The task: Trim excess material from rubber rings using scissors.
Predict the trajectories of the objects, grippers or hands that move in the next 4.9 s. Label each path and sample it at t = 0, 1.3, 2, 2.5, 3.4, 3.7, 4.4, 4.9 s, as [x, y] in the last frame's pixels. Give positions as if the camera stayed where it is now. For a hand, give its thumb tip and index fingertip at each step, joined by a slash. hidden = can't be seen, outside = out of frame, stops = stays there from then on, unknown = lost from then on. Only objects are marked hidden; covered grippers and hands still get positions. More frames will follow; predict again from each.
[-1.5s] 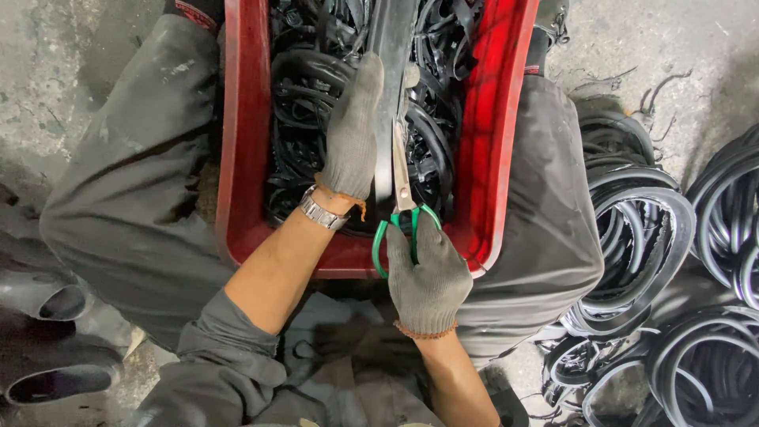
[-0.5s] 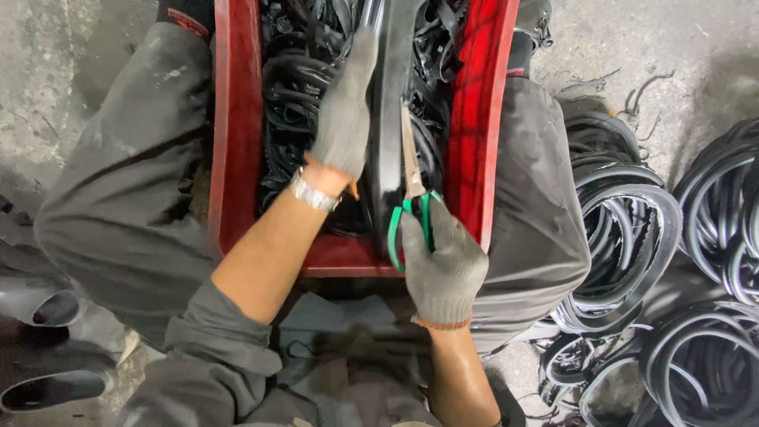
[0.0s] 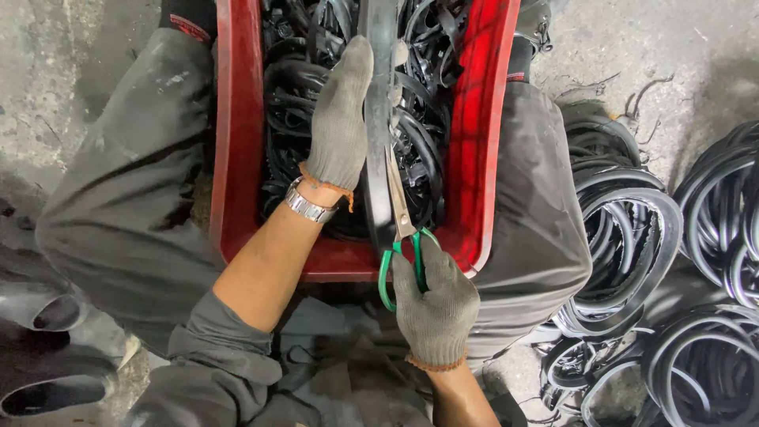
green-handled scissors: [403, 223] [425, 189] [402, 231] [401, 219] [414, 149] [403, 189] [407, 232] [402, 231]
black rubber ring: [378, 113] [392, 60] [383, 99] [383, 100] [380, 101] [368, 103] [385, 92] [385, 102]
left hand: [358, 39]/[399, 55] [376, 69]/[410, 65] [359, 104]/[400, 90] [360, 111]/[392, 109] [348, 111]/[381, 94] outside [365, 57]/[414, 51] [364, 74]/[412, 71]
right hand: [400, 253]/[420, 231] [427, 216]/[435, 199] [392, 261]/[420, 242] [388, 243]/[417, 228] [412, 171]/[434, 153] [404, 220]/[419, 196] [407, 264]/[424, 239] [392, 263]/[415, 242]

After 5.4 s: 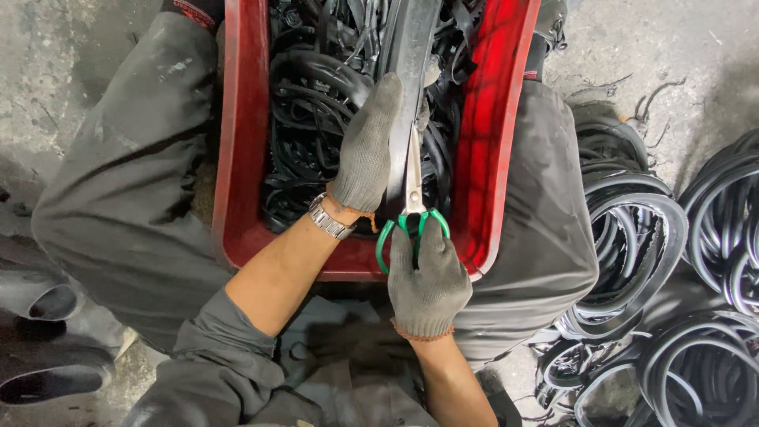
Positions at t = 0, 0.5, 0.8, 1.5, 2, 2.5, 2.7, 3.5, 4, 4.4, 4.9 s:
green-handled scissors: [414, 202] [405, 210] [411, 203] [433, 136] [432, 139] [434, 223] [416, 223] [412, 186] [444, 147] [412, 211] [417, 202]
black rubber ring: [407, 89] [388, 96] [400, 86] [406, 81] [396, 84] [430, 62] [412, 69] [398, 80] [417, 85] [402, 81] [405, 84]
left hand: [388, 84]/[423, 89] [368, 76]/[411, 80] [379, 89]/[410, 89] [399, 118]/[415, 115] [357, 9]/outside outside outside/[454, 35] [375, 69]/[412, 78] [396, 97]/[423, 87] [383, 98]/[413, 79] [385, 93]/[412, 92]
right hand: [400, 226]/[428, 215] [394, 239]/[422, 220] [398, 228]/[427, 216] [421, 158]/[442, 156] [429, 167]/[451, 150] [419, 253]/[449, 227] [403, 252]/[432, 234] [400, 210]/[429, 197] [445, 172]/[453, 162] [406, 239]/[428, 223] [404, 229]/[429, 220]

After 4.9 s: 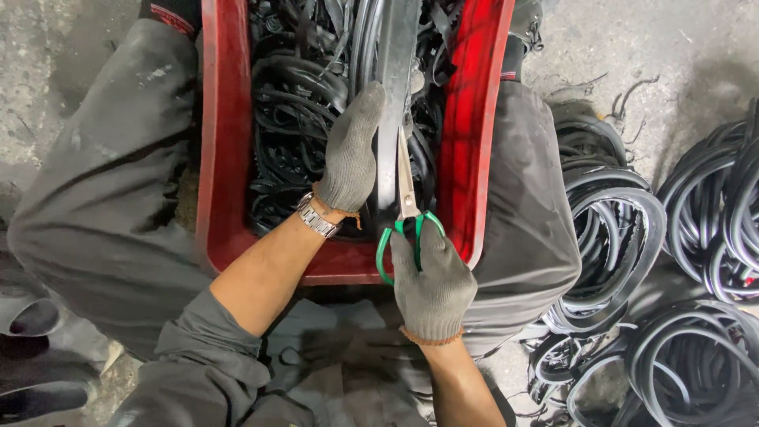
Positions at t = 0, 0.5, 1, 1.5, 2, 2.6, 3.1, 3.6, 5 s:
green-handled scissors: [408, 205] [416, 167] [416, 175] [409, 235] [397, 236] [400, 220] [401, 190] [420, 144] [515, 130]
black rubber ring: [393, 89] [399, 82] [384, 94] [402, 93] [383, 98] [386, 99] [384, 85] [338, 97] [323, 120]
left hand: [372, 98]/[400, 97] [382, 108]/[400, 101] [344, 12]/outside outside [362, 31]/[415, 32] [367, 57]/[411, 56] [365, 62]/[409, 57] [361, 34]/[402, 22] [329, 73]/[326, 67]
right hand: [396, 232]/[420, 223] [402, 191]/[428, 184] [411, 201]/[432, 185] [404, 265]/[423, 243] [392, 265]/[414, 246] [384, 242]/[419, 230] [385, 214]/[413, 208] [415, 164]/[433, 156] [490, 154]/[512, 145]

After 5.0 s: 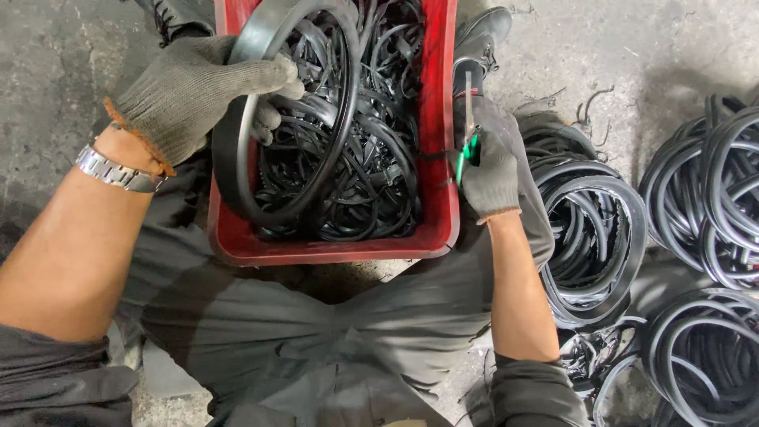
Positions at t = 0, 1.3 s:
green-handled scissors: [468, 133] [464, 169]
black rubber ring: [288, 109] [301, 94]
left hand: [285, 70]/[288, 74] [341, 55]/[332, 69]
right hand: [452, 156]/[470, 147] [454, 179]/[459, 195]

